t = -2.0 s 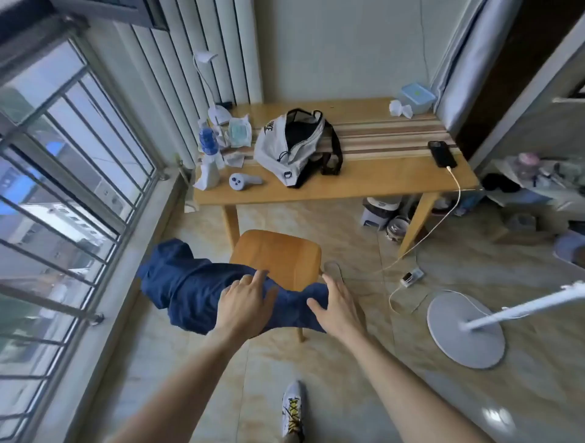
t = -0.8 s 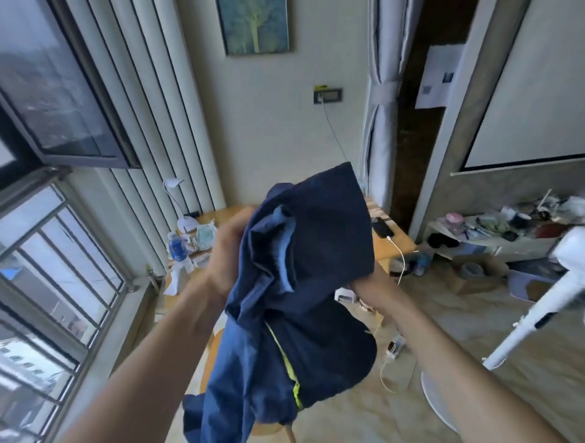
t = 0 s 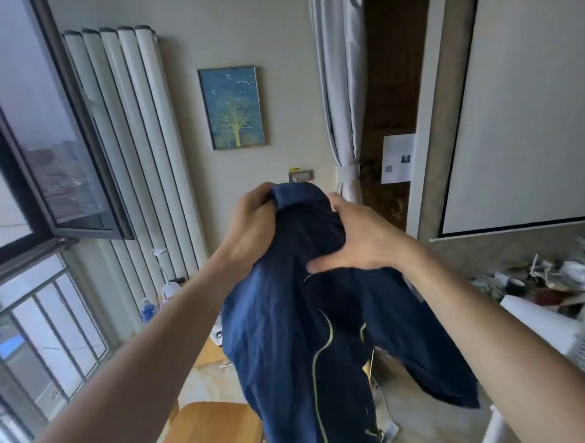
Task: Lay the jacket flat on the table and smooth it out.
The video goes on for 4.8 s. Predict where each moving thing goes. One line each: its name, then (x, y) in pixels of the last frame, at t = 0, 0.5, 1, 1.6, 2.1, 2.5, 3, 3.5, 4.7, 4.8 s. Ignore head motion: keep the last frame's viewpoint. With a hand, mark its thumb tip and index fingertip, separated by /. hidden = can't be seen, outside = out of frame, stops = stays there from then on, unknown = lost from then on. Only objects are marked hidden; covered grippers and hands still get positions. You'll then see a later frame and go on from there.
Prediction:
navy blue jacket: (306, 320) (340, 294) (361, 294) (336, 271) (299, 254) (293, 244) (286, 239) (287, 271) (286, 297) (286, 297)
left hand: (272, 208)/(294, 202) (278, 216)/(273, 218) (347, 221)/(334, 220) (326, 197)/(318, 204) (302, 177)/(307, 186) (262, 235)/(256, 232) (257, 230)/(251, 235) (250, 252)/(251, 250) (270, 317)/(255, 318) (268, 322)/(251, 328)
right hand: (306, 268)/(313, 222) (433, 207)/(427, 215) (338, 188)/(327, 178) (383, 198)/(376, 199) (307, 231)/(308, 219) (311, 207)/(311, 205) (310, 215)/(309, 213) (299, 239)/(301, 241) (311, 301)/(314, 305) (315, 293)/(315, 296)

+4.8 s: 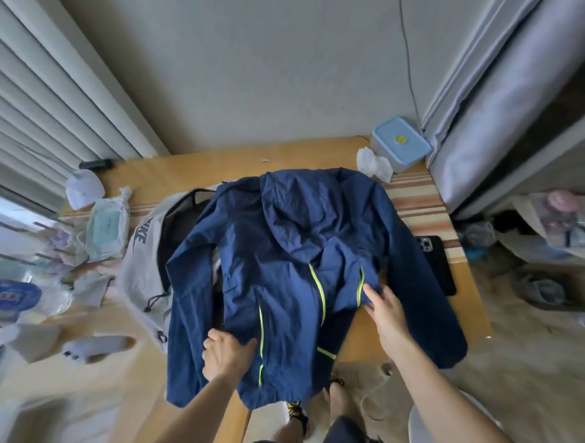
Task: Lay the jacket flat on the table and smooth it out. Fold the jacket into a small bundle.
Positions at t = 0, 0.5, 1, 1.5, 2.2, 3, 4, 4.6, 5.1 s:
navy blue jacket: (297, 279) (296, 279) (296, 278) (307, 289) (310, 275) (305, 258) (305, 258) (301, 260) (292, 256)
left hand: (256, 338)/(220, 341) (232, 337)/(230, 346) (233, 338)/(241, 332) (229, 379)/(219, 384) (341, 331)/(351, 307) (283, 218)/(254, 209) (260, 221)/(263, 212) (219, 230)/(199, 212) (157, 253)/(155, 250)
right hand: (363, 288)/(361, 288) (370, 310)/(371, 301) (360, 295)/(354, 287) (400, 352)/(398, 359) (461, 306)/(466, 316) (330, 223)/(327, 208) (352, 226)/(349, 221) (300, 232)/(303, 206) (274, 252)/(277, 231)

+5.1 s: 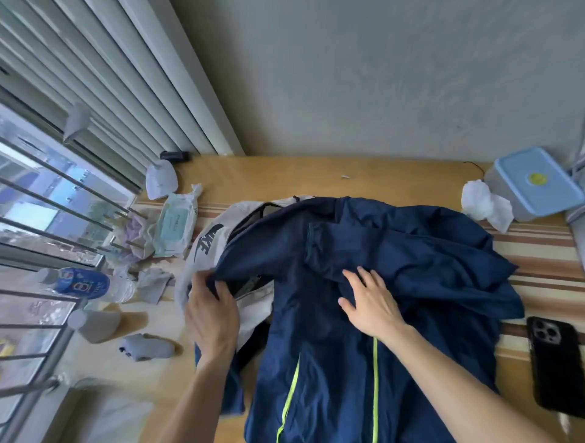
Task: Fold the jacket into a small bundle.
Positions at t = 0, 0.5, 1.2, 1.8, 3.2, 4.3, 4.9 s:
navy blue jacket: (366, 315) (381, 319) (389, 315) (389, 313) (380, 355) (388, 265) (395, 264)
left hand: (217, 284)/(215, 278) (375, 315)/(383, 316) (309, 226)/(322, 228) (302, 274)/(312, 245) (266, 419)/(260, 417) (301, 272)/(283, 273) (332, 288)/(320, 298)
right hand: (342, 299)/(348, 270) (505, 255)/(460, 260) (478, 259)/(483, 244) (553, 260)/(556, 244) outside (382, 290)/(384, 263) (383, 290)/(385, 262)

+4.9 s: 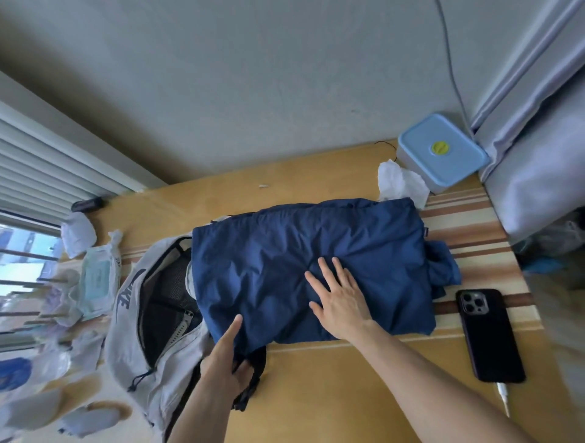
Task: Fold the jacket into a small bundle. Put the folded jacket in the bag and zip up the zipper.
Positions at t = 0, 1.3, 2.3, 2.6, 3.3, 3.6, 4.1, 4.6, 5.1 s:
navy blue jacket: (315, 272) (376, 276) (332, 309) (343, 318) (393, 302) (382, 305) (94, 359) (79, 343) (63, 354)
left hand: (249, 318)/(241, 331) (315, 322)/(333, 282) (304, 278)/(282, 296) (341, 297)/(334, 304) (365, 309)/(354, 287) (376, 302)/(371, 294) (176, 302)/(181, 307) (115, 362)/(116, 321) (135, 393)/(111, 365)
right hand: (311, 301)/(309, 270) (384, 301)/(379, 272) (331, 319)/(331, 305) (337, 286)/(319, 292) (391, 304)/(396, 275) (389, 303)/(391, 273) (215, 316)/(227, 274) (144, 304)/(161, 277) (161, 347)/(164, 310)

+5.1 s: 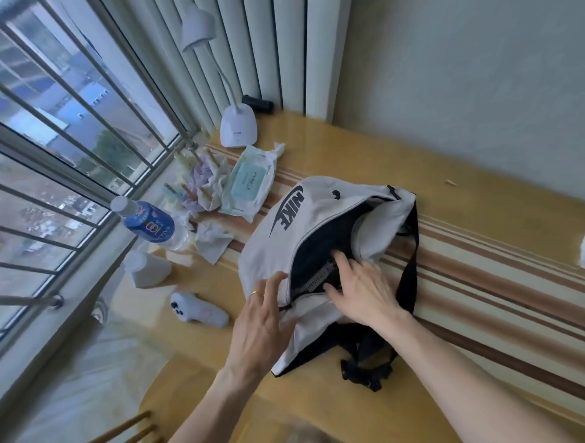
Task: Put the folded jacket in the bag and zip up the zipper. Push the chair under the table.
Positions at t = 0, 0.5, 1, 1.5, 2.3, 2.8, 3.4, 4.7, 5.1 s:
wooden chair: (174, 402) (174, 402) (174, 402) (174, 402) (174, 402) (174, 402) (174, 402) (197, 432) (200, 425)
left hand: (294, 316)/(286, 277) (290, 311)/(280, 336) (282, 311)/(282, 305) (280, 319)/(276, 325) (314, 300)/(314, 270) (291, 374)/(292, 346) outside outside outside
right hand: (327, 285)/(335, 251) (308, 316)/(318, 308) (289, 305)/(297, 313) (395, 199)/(390, 214) (342, 267)/(346, 238) (315, 439)/(324, 381) outside outside outside

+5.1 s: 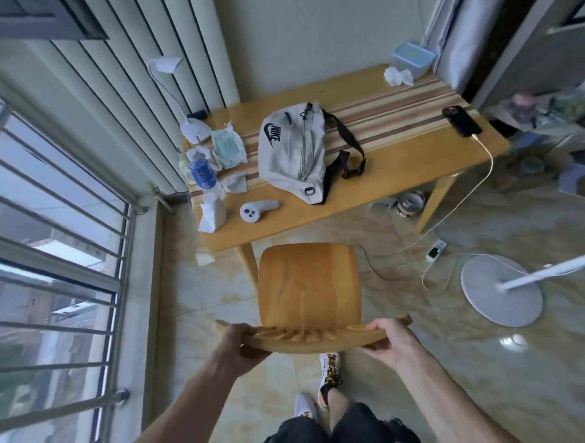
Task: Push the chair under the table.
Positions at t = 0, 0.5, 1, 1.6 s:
wooden chair: (309, 306) (312, 268) (330, 262) (324, 258)
left hand: (257, 337)/(264, 337) (270, 235)/(270, 238) (297, 213)/(296, 210) (304, 211)/(288, 228)
right hand: (368, 334)/(370, 327) (362, 219)/(367, 217) (373, 196)/(377, 189) (379, 180)/(396, 174)

